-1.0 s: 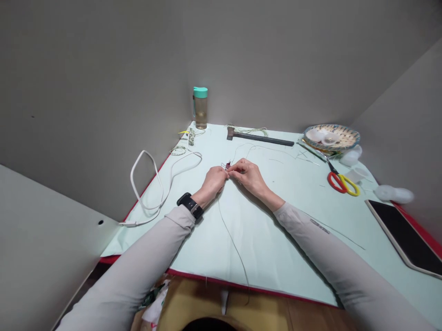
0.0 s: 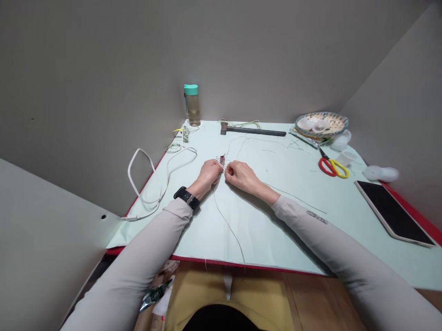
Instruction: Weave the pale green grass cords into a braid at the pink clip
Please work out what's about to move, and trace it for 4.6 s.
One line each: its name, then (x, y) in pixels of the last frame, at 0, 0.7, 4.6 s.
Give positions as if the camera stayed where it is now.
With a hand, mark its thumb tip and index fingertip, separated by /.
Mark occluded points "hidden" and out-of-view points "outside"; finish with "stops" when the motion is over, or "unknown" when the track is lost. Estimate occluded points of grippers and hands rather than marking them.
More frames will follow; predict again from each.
right hand: (228, 172)/(226, 175) (294, 166)/(292, 164) (227, 165)/(225, 170)

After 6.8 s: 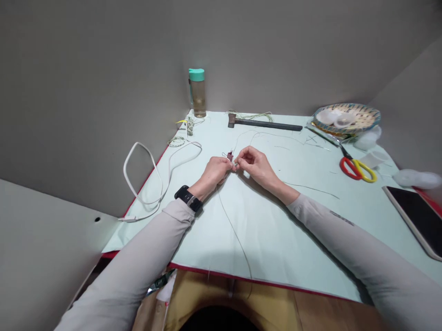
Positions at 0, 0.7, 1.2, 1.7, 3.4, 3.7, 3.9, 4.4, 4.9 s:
left hand: (233, 168)/(235, 169) (233, 166)/(234, 169) (230, 167)/(234, 170) (231, 168)/(233, 171) (234, 158)/(230, 168) (235, 165)/(232, 168) stops
right hand: (239, 161)/(239, 160) (243, 164)/(240, 167) (251, 166)/(249, 163) (342, 165)/(354, 169) (243, 154)/(243, 158) (243, 170)/(241, 174) (238, 178)/(236, 184) (230, 157)/(229, 159) (231, 159)/(228, 162)

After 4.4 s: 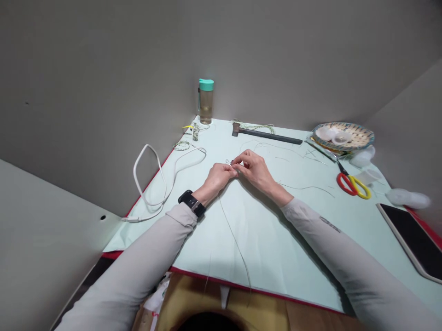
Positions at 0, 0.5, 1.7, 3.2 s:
right hand: (234, 165)/(233, 166) (235, 166)/(232, 169) (248, 182)/(244, 184) (238, 172)/(233, 177)

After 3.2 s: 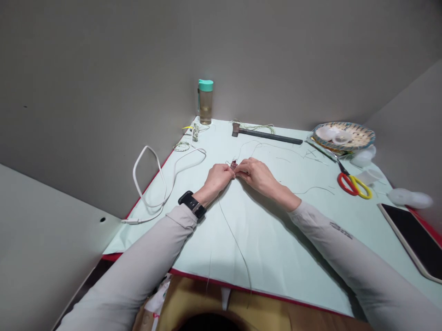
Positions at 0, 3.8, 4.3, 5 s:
left hand: (239, 167)/(234, 176) (237, 179)/(239, 180) stops
right hand: (238, 173)/(234, 177) (247, 183)/(245, 186) (243, 169)/(239, 172) (240, 175)/(235, 176)

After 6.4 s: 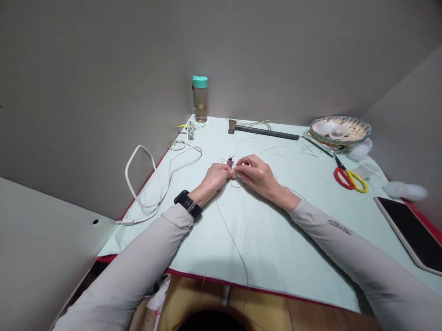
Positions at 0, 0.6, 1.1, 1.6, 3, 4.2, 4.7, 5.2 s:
bunch of pale green grass cords: (233, 174) (235, 175) (234, 175) (238, 178) (241, 185) (238, 177) stops
right hand: (237, 169)/(234, 173) (239, 173)/(239, 176) (239, 177)/(238, 177) (249, 182)/(242, 182) (334, 259)/(321, 261) (254, 159)/(254, 161) (237, 174)/(239, 181) (244, 172)/(245, 178)

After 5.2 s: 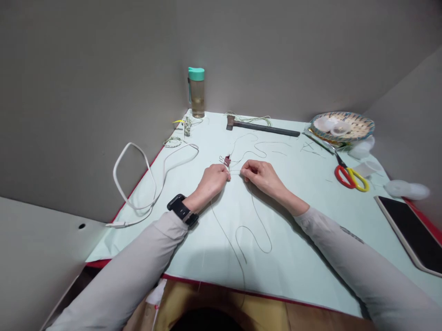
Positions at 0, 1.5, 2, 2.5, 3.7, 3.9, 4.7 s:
left hand: (226, 177)/(231, 180) (233, 175)/(235, 179) (231, 176)/(235, 180) (228, 176)/(231, 180) (231, 176)/(233, 181) (230, 175)/(232, 183) (234, 170)/(229, 180)
right hand: (242, 171)/(244, 177) (239, 183)/(234, 183) (240, 183)/(239, 188) (243, 177)/(242, 183) (236, 171)/(229, 165) (230, 176)/(222, 169) (236, 173)/(233, 180)

